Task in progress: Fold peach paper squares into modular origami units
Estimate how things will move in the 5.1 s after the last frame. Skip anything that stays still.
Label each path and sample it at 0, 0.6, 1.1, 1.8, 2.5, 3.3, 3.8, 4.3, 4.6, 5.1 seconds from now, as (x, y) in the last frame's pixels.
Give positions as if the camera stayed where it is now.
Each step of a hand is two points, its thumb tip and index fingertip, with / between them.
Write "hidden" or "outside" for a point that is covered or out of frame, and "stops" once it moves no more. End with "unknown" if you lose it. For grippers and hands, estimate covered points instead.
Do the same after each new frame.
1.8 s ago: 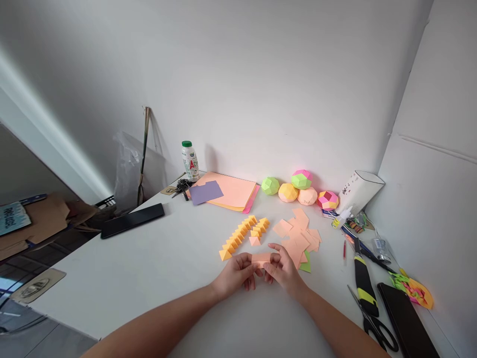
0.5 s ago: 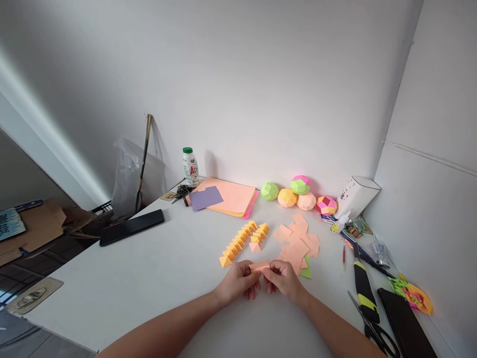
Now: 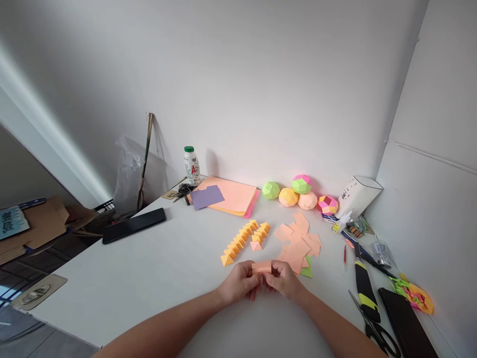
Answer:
left hand: (262, 278)/(259, 280) (261, 277)/(258, 282) (260, 282)/(259, 285) (263, 277)/(259, 282) (259, 277)/(254, 278) (261, 272)/(252, 276) (264, 270)/(251, 278) (264, 269)/(254, 277) (264, 272)/(257, 277) (260, 264)/(253, 281)
right hand: (263, 277)/(264, 278) (265, 274)/(266, 274) (266, 279)/(265, 279) (264, 273)/(264, 277) (268, 272)/(269, 275) (268, 271)/(270, 277) (268, 271)/(275, 278) (266, 271)/(268, 278) (265, 277)/(265, 281) (265, 274)/(269, 281)

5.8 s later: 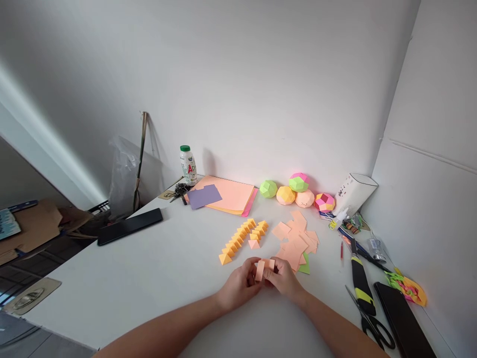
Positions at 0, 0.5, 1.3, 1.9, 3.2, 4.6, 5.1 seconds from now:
left hand: (261, 285)/(262, 263) (258, 263)/(257, 277) (257, 259)/(253, 271) (259, 261)/(254, 274) (256, 261)/(255, 271) (262, 268)/(257, 274) (262, 268)/(256, 273)
right hand: (261, 269)/(269, 275) (264, 264)/(268, 278) (257, 286)/(257, 275) (260, 285)/(257, 278) (261, 279)/(257, 262) (264, 268)/(261, 273) (264, 268)/(263, 270)

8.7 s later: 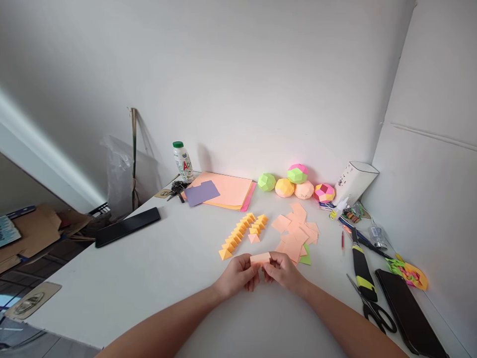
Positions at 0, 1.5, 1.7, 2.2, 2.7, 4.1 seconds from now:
right hand: (263, 266)/(264, 271) (266, 265)/(269, 268) (265, 265)/(269, 269) (266, 264)/(270, 268) (266, 267)/(264, 270) (272, 257)/(274, 262)

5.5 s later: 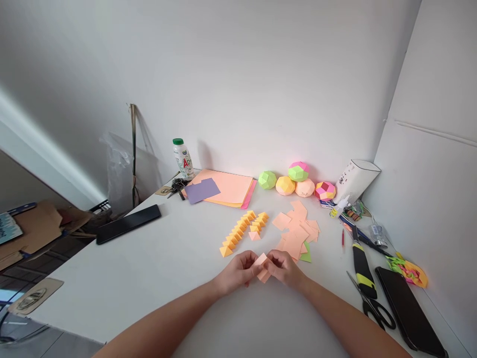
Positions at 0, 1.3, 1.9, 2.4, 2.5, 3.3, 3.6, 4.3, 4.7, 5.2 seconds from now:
left hand: (263, 265)/(257, 268) (262, 262)/(268, 261) (263, 263)/(263, 273) (261, 260)/(259, 261) (261, 259)/(259, 262) (262, 261)/(260, 260) (262, 262)/(259, 263) stops
right hand: (265, 264)/(271, 269) (265, 260)/(268, 265) (265, 261)/(266, 263) (267, 256)/(267, 262) (268, 255)/(267, 260) (262, 261)/(258, 262) stops

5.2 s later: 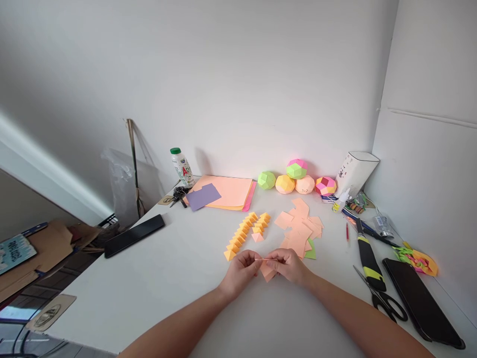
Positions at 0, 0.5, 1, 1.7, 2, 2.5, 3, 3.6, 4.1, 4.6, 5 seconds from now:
left hand: (265, 259)/(260, 265) (264, 258)/(260, 264) (263, 257)/(259, 264) (256, 253)/(254, 259) (264, 261)/(261, 264) (263, 264)/(259, 268) (265, 263)/(262, 268) (261, 260)/(256, 266) (256, 256)/(253, 262) (256, 252)/(253, 249) (259, 258)/(253, 258)
right hand: (267, 261)/(264, 264) (267, 261)/(264, 264) (268, 260)/(264, 263) (267, 261)/(263, 262) (266, 262)/(264, 264) (266, 263)/(269, 266) (267, 263)/(269, 265) (272, 254)/(273, 257) (271, 253)/(275, 258) (272, 253)/(269, 259) (267, 262)/(265, 250)

